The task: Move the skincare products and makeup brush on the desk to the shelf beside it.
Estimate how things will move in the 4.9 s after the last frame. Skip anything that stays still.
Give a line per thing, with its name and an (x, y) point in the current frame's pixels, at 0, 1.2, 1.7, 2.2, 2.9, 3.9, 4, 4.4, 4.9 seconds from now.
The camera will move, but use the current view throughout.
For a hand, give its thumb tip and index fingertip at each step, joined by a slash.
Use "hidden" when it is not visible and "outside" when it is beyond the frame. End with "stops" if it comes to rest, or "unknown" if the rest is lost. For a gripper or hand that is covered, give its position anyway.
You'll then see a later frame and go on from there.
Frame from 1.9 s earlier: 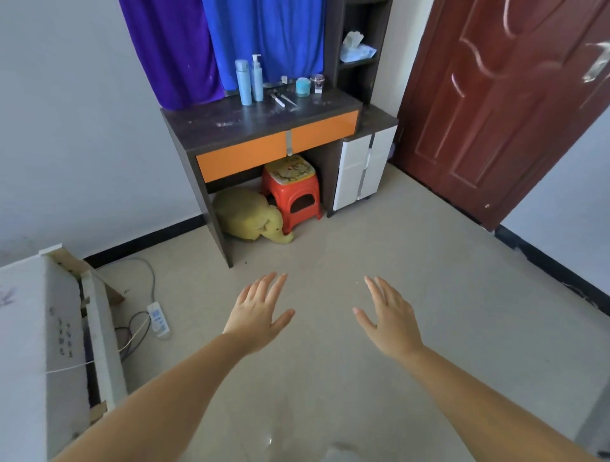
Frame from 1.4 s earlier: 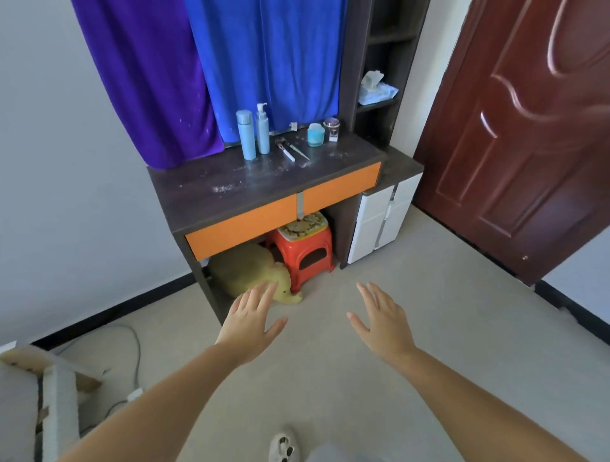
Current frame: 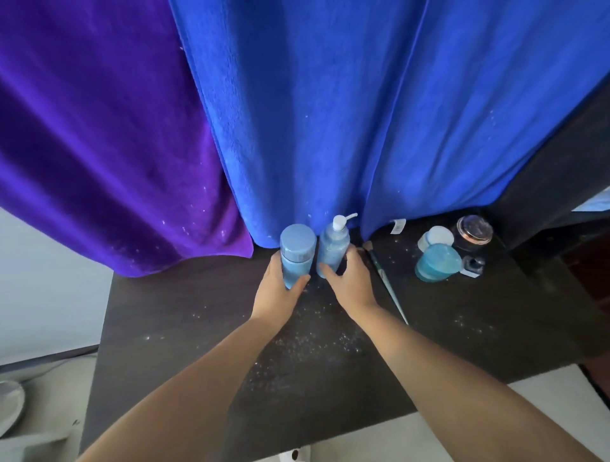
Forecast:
light blue capped bottle: (296, 259) outside outside outside outside stops
light blue pump bottle: (333, 248) outside outside outside outside stops
teal cream jar: (437, 263) hidden hidden hidden hidden (437, 260) (434, 261) (483, 248) outside
small square bottle with black cap: (472, 267) hidden hidden hidden hidden (470, 265) (465, 266) (524, 245) outside
left hand: (305, 276)/(292, 252) outside outside outside outside (464, 274)/(431, 247) (460, 270)/(430, 244) (514, 259)/(486, 228) outside
right hand: (318, 264)/(333, 246) outside outside outside outside (470, 277)/(467, 251) (467, 277)/(466, 258) (524, 255)/(525, 238) outside

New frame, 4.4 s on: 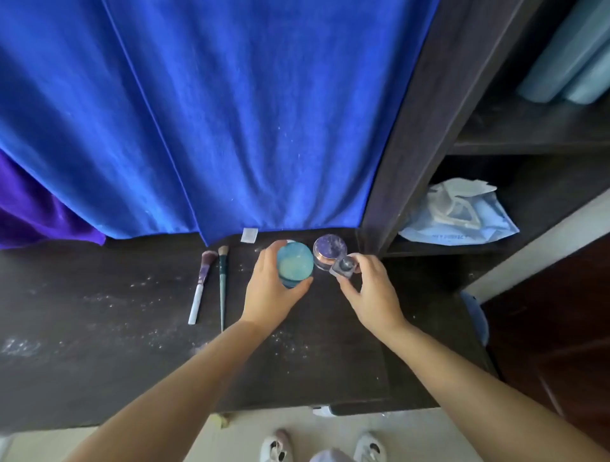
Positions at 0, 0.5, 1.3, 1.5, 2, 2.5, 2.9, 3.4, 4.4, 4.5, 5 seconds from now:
teal cream jar: (295, 263) (601, 144) (535, 66) (529, 68) stops
small square bottle with black cap: (344, 267) outside (597, 93) (597, 85) stops
white-handled makeup brush: (201, 286) (201, 286) (201, 286) (201, 286) (201, 274) (202, 261) (364, 118) (490, 87) (485, 119) stops
green-handled makeup brush: (223, 286) (223, 286) (223, 286) (223, 286) (223, 286) (236, 265) (411, 135) (519, 126) (530, 126) stops
left hand: (312, 277)/(288, 242) outside (573, 79)/(530, 18) (566, 139)/(570, 88) (199, 285)/(193, 280) (201, 269)/(192, 279) (361, 150)/(361, 156) (490, 109)/(476, 74) (288, 265)/(277, 255) (291, 270)/(269, 250) (297, 262)/(279, 245)
right hand: (338, 277)/(347, 260) outside (587, 105)/outside (577, 119)/(584, 96) (230, 279)/(236, 267) (232, 260)/(243, 261) (403, 169)/(412, 167) (519, 105)/(523, 117) (345, 266)/(342, 248) (331, 264)/(342, 234) (313, 268)/(338, 240)

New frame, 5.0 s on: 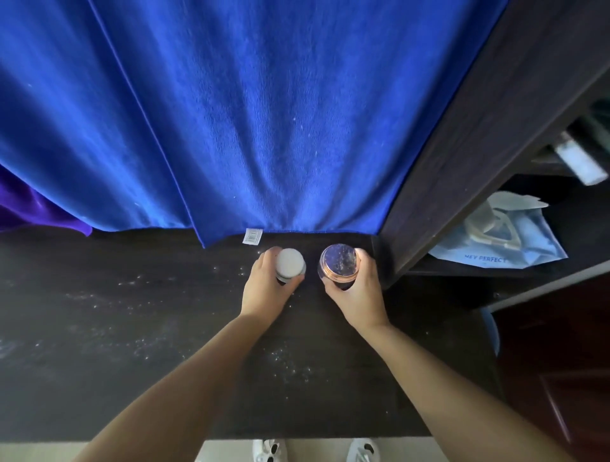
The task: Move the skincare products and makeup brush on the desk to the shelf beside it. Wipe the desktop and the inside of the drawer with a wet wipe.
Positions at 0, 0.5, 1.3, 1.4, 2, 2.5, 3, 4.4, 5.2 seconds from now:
white cream jar: (290, 265) (516, 182) outside outside outside outside outside hidden hidden
jar with rose-gold lid: (339, 264) outside outside outside outside outside outside hidden hidden
white wet wipe: hidden hidden hidden hidden (498, 216) (494, 214) (553, 282) (331, 368) (221, 352)
left hand: (304, 273)/(284, 251) (534, 220)/(548, 132) outside outside (500, 216)/(459, 202) (463, 211)/(434, 212) (525, 246)/(528, 264) (177, 361)/(173, 340) (175, 363)/(173, 341)
right hand: (321, 281)/(351, 250) (569, 278)/outside outside outside (517, 221)/(513, 209) (508, 208)/(499, 208) (557, 232)/(545, 231) (314, 380)/(336, 357) (218, 360)/(222, 323)

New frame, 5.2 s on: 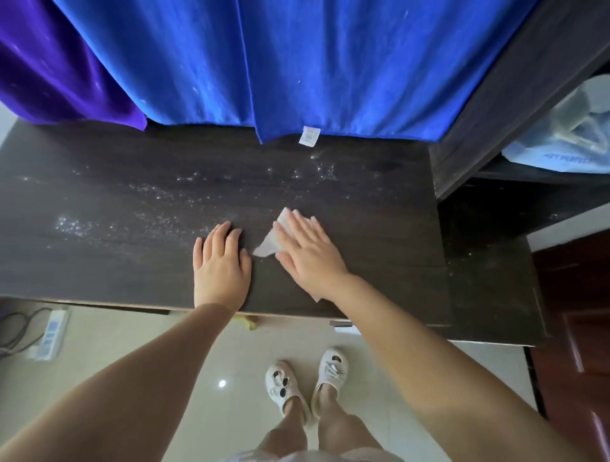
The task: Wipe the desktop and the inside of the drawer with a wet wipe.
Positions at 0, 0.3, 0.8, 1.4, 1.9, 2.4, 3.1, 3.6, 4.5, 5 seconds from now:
white wet wipe: (281, 243) (398, 198) (392, 176) (385, 173) (325, 206) (166, 274) (116, 263) (110, 221) (152, 233) (101, 197)
left hand: (241, 248)/(234, 233) (242, 247)/(234, 234) (242, 248)/(234, 236) (238, 248)/(228, 236) (174, 252)/(169, 227) (107, 242)/(122, 231) (31, 232)/(44, 225) (37, 234)/(49, 226) stops
right hand: (280, 249)/(280, 219) (393, 193)/(412, 182) (394, 174)/(412, 160) (381, 177)/(395, 165) (318, 207)/(333, 189) (165, 288)/(167, 263) (119, 280)/(122, 255) (98, 234)/(124, 207) (154, 247)/(152, 229) (103, 208)/(98, 188)

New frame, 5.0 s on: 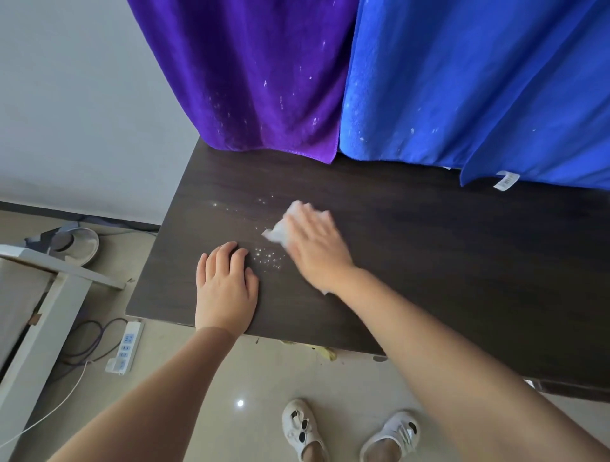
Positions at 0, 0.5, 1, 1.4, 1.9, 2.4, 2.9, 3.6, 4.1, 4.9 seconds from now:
white wet wipe: (288, 229) (464, 208) (449, 203) (288, 259) (329, 265) (375, 299) (239, 279) (326, 272) (269, 249) (358, 191)
left hand: (246, 268)/(240, 256) (245, 268)/(238, 257) (246, 267)/(238, 254) (248, 267)/(237, 254) (245, 267)/(240, 258) (150, 264)/(156, 245) (124, 246)/(161, 245) (161, 238)/(163, 231) (170, 244)/(161, 232) (173, 241)/(161, 230)
right hand: (289, 241)/(281, 219) (461, 206)/(489, 201) (451, 197)/(460, 183) (292, 273)/(280, 244) (325, 283)/(340, 257) (356, 310)/(390, 300) (232, 293)/(250, 270) (317, 279)/(339, 259) (262, 259)/(269, 237) (349, 194)/(374, 184)

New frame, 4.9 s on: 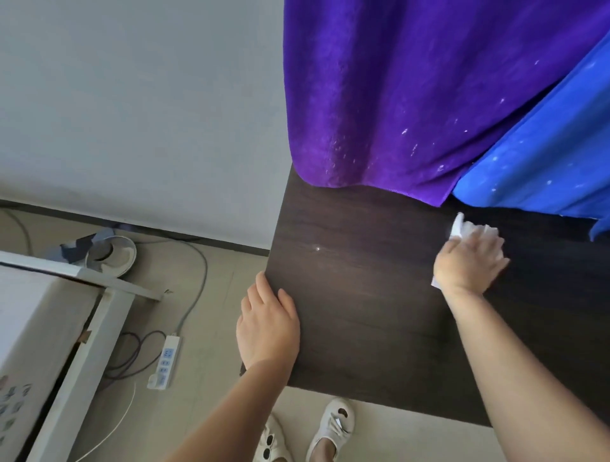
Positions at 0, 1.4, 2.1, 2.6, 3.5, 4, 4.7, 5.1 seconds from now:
white wet wipe: (465, 236) (276, 311) (427, 317) (442, 340) outside outside outside outside
left hand: (279, 290)/(260, 274) (235, 295)/(265, 288) (279, 319)/(277, 295) (319, 338)/(314, 313) outside outside outside outside
right hand: (457, 240)/(482, 229) (286, 328)/(263, 304) (426, 329)/(431, 296) (446, 366)/(426, 329) outside outside outside outside

